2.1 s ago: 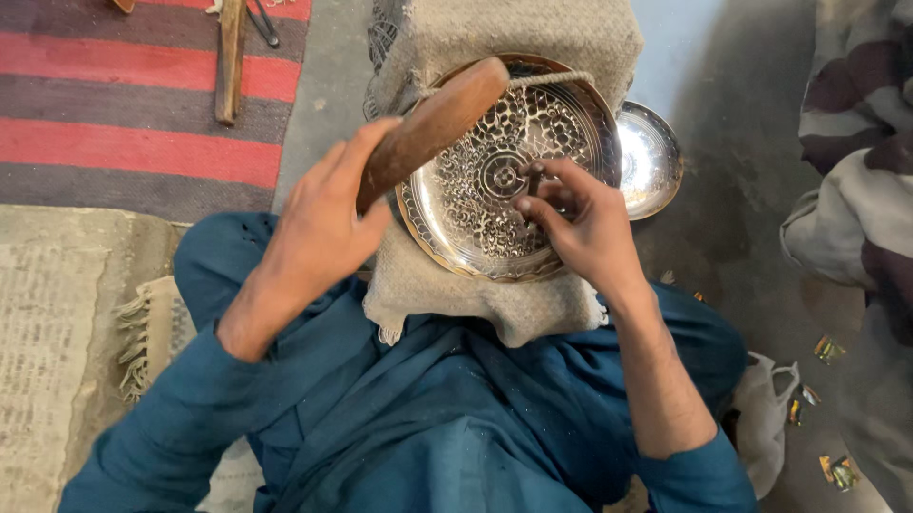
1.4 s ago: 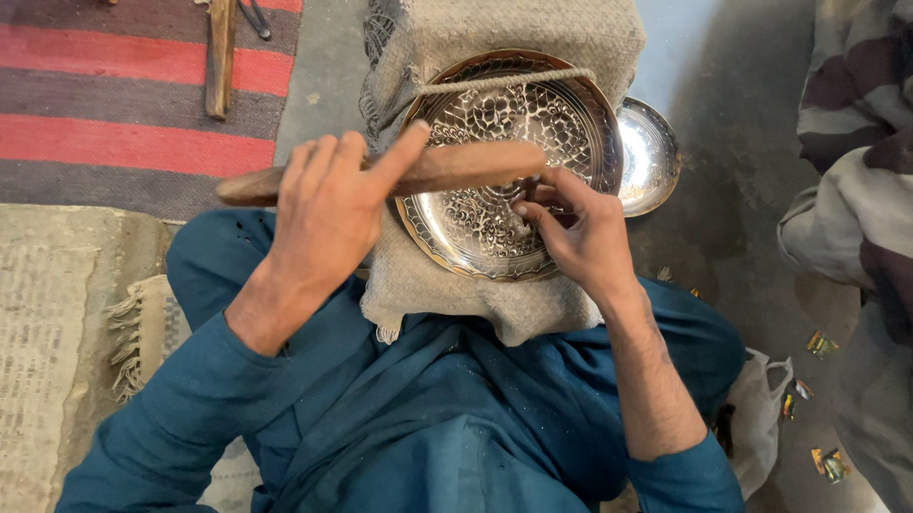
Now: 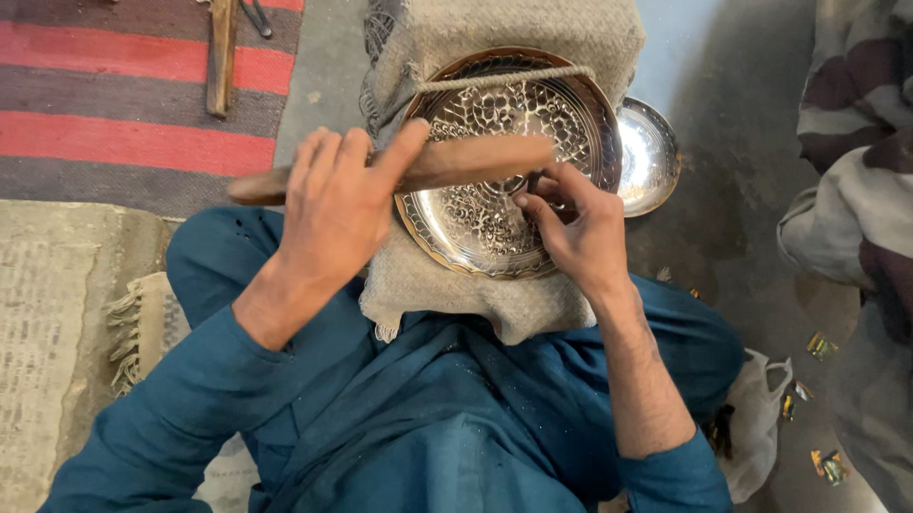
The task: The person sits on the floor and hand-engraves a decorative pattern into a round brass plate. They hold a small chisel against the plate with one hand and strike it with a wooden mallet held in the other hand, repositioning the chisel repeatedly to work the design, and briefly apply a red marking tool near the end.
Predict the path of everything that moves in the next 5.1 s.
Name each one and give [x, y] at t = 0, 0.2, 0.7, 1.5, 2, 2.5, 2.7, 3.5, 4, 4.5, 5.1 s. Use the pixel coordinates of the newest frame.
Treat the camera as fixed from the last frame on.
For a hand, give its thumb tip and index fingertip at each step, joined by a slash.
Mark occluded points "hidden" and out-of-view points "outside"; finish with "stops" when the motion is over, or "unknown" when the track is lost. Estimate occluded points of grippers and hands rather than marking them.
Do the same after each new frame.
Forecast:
wooden mallet: [392, 170] [391, 169] [421, 145] [422, 167] [437, 133] [418, 128] [426, 133] [456, 125] [411, 127] [403, 122] [433, 142]
small metal chisel: [529, 188] [530, 187] [531, 183] [551, 193] [553, 192] [558, 190] [558, 190] [558, 188] [557, 193] stops
left hand: [381, 173]/[424, 117] [384, 178]/[425, 119] [394, 197]/[409, 110] [392, 211]/[423, 133] [405, 169]/[463, 79] [389, 153]/[446, 82] [401, 158]/[459, 87] [420, 165]/[470, 84] [418, 132]/[479, 83] [395, 127]/[459, 73] [408, 172]/[463, 100]
right hand: [522, 202]/[532, 170] [525, 202]/[531, 167] [524, 202]/[532, 169] [539, 203]/[556, 175] [535, 201]/[556, 182] [544, 197]/[565, 173] [538, 197]/[561, 179] [540, 198]/[561, 177] [540, 198]/[559, 177] [543, 201]/[560, 177] [542, 207]/[562, 188]

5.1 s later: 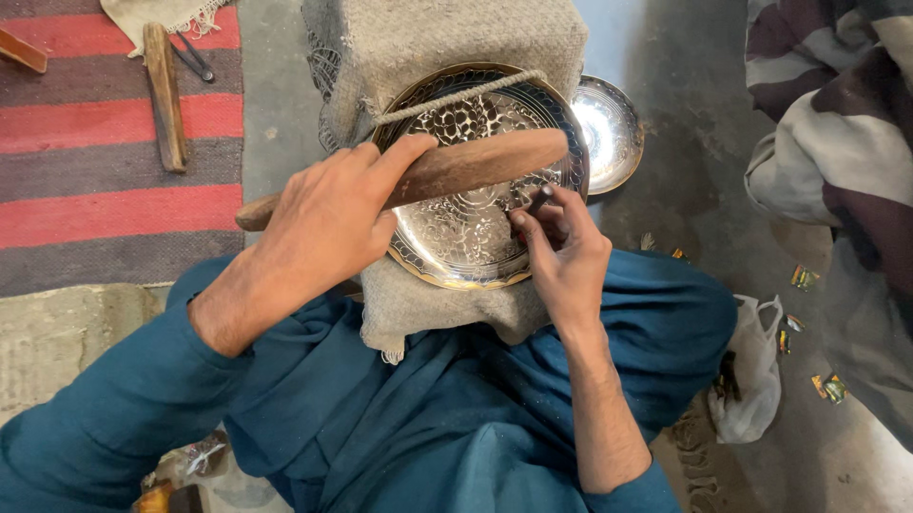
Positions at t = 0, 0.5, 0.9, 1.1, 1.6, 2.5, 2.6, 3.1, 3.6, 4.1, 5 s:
wooden mallet: [404, 180] [365, 171] [406, 167] [436, 160] [388, 165] [423, 141] [381, 166] [411, 186] [428, 151] [392, 149] [417, 151]
left hand: [385, 212]/[425, 134] [371, 172]/[430, 125] [388, 198]/[436, 118] [410, 202]/[451, 111] [393, 170]/[452, 120] [402, 183]/[441, 102] [381, 167]/[441, 117] [390, 216]/[430, 145] [403, 188]/[452, 100] [385, 160]/[443, 109] [406, 167]/[464, 112]

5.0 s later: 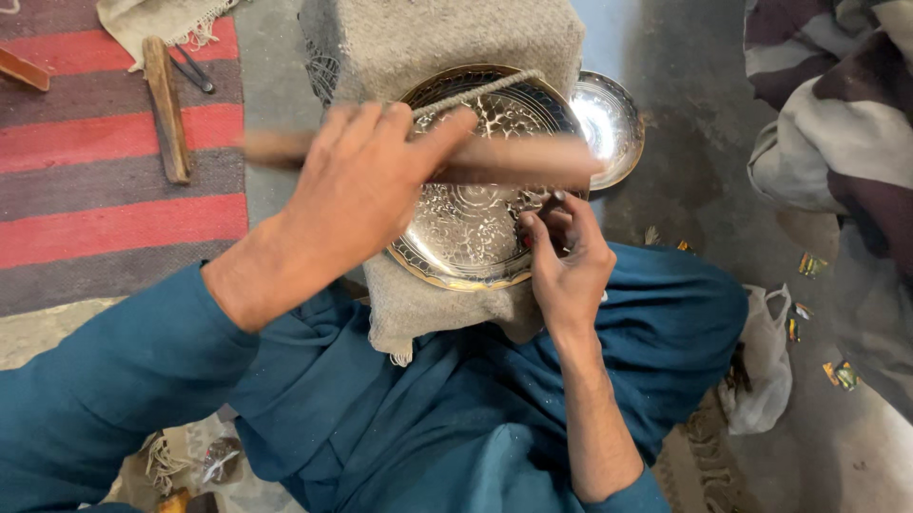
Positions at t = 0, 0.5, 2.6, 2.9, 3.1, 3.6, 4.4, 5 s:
wooden mallet: [419, 155] [415, 158] [384, 435] stops
small metal chisel: [546, 207] [545, 207] [636, 151] [571, 188] [652, 143] [651, 125] [592, 191] [619, 212]
right hand: [532, 216]/[551, 196] [530, 216]/[548, 192] [585, 144]/[615, 135] [552, 219]/[562, 146] [610, 138]/[635, 93] [624, 97]/[631, 83] [564, 163]/[565, 189] [612, 218]/[610, 219]

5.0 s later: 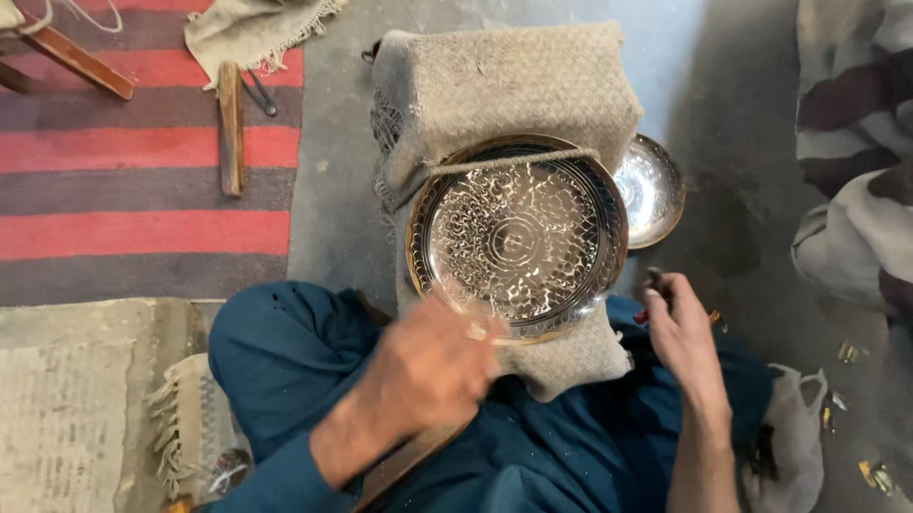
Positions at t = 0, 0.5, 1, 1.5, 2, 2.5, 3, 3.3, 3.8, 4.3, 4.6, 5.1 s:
wooden mallet: [392, 467] [392, 467] [395, 483] [347, 448] [351, 351] [410, 283] [434, 257] [393, 266] [433, 249] [394, 254] [435, 233] [394, 248]
small metal chisel: [656, 284] [685, 295] [635, 266] [616, 260] [537, 259] stops
left hand: [488, 355]/[495, 325] [473, 373]/[471, 357] [398, 510]/[396, 455] [347, 488]/[340, 434] [375, 372]/[359, 337] [388, 323]/[401, 249] [412, 295]/[442, 213] [387, 265]/[451, 216] [400, 275]/[442, 202] [386, 251]/[448, 208] [397, 269]/[437, 197] [383, 251]/[445, 205]
right hand: [649, 288]/[646, 289] [676, 298]/[675, 281] [619, 272]/[631, 250] [596, 268]/[610, 249] [525, 272]/[531, 243] [523, 270]/[533, 239] [522, 269]/[536, 238] [519, 268]/[534, 241] [520, 271]/[534, 240] [522, 270]/[533, 246] [524, 271]/[534, 243] [528, 271]/[538, 238]

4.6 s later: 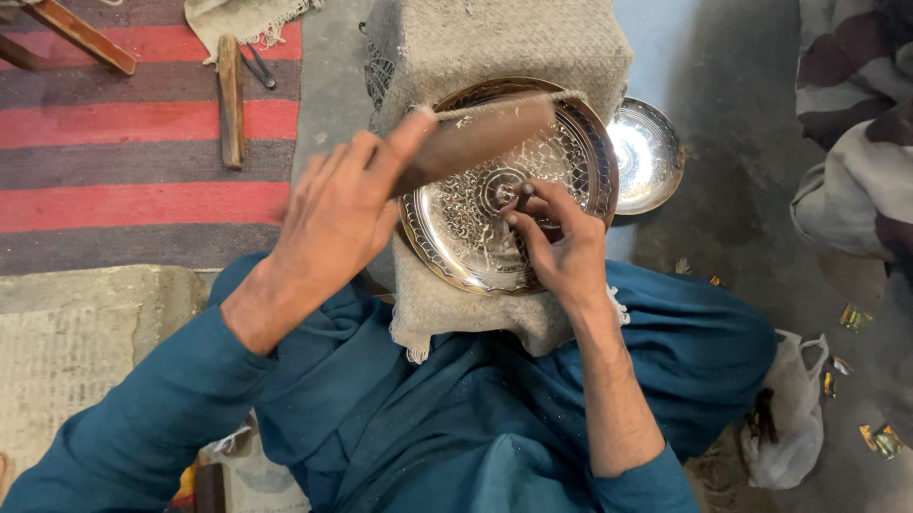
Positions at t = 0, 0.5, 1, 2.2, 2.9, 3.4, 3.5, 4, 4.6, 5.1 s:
wooden mallet: [421, 161] [382, 180] [385, 158] [375, 194] [377, 191] [414, 170] [373, 184] [397, 172] [348, 183] [389, 263]
small metal chisel: [521, 201] [525, 198] [522, 197] [512, 208] [512, 210] [515, 204] [515, 206] [524, 197] [522, 197] [492, 214]
left hand: [386, 202]/[422, 120] [372, 187]/[431, 134] [382, 163]/[441, 110] [374, 195]/[430, 143] [365, 189]/[418, 144] [380, 208]/[410, 133] [363, 183]/[420, 133] [379, 203]/[418, 125] [359, 186]/[409, 131] [390, 313]/[374, 246]
right hand: [515, 215]/[524, 185] [519, 214]/[527, 179] [516, 210]/[524, 185] [503, 218]/[520, 187] [502, 217]/[518, 188] [505, 219]/[516, 189] [506, 219]/[517, 190] [514, 213]/[527, 181] [516, 210]/[525, 182] [493, 234]/[487, 197]

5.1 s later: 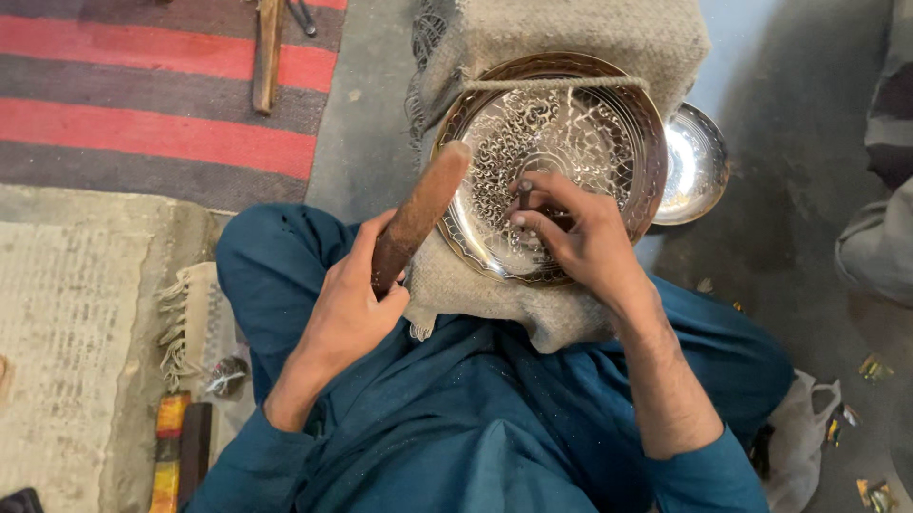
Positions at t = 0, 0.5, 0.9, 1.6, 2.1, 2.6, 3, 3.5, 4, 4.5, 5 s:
wooden mallet: [407, 232] [406, 205] [384, 230] [388, 223] [395, 193] [398, 186] [375, 215] [398, 263] [386, 243] [386, 246] [384, 238]
small metal chisel: [522, 198] [519, 197] [517, 201] [521, 203] [518, 202] [523, 194] [512, 200] [506, 212] stops
left hand: [400, 284]/[394, 212] [392, 252]/[391, 163] [368, 240]/[401, 175] [370, 230]/[406, 172] [382, 235]/[383, 156] [387, 232]/[383, 147] [357, 229]/[388, 169] [400, 301]/[385, 242] [381, 281]/[371, 212] [383, 278]/[380, 205] [380, 268]/[375, 202]
right hand: [519, 220]/[520, 180] [514, 221]/[522, 183] [512, 222]/[520, 187] [515, 225]/[518, 185] [515, 224]/[518, 184] [517, 217]/[524, 177] [510, 220]/[508, 187] [510, 235]/[504, 200] stops

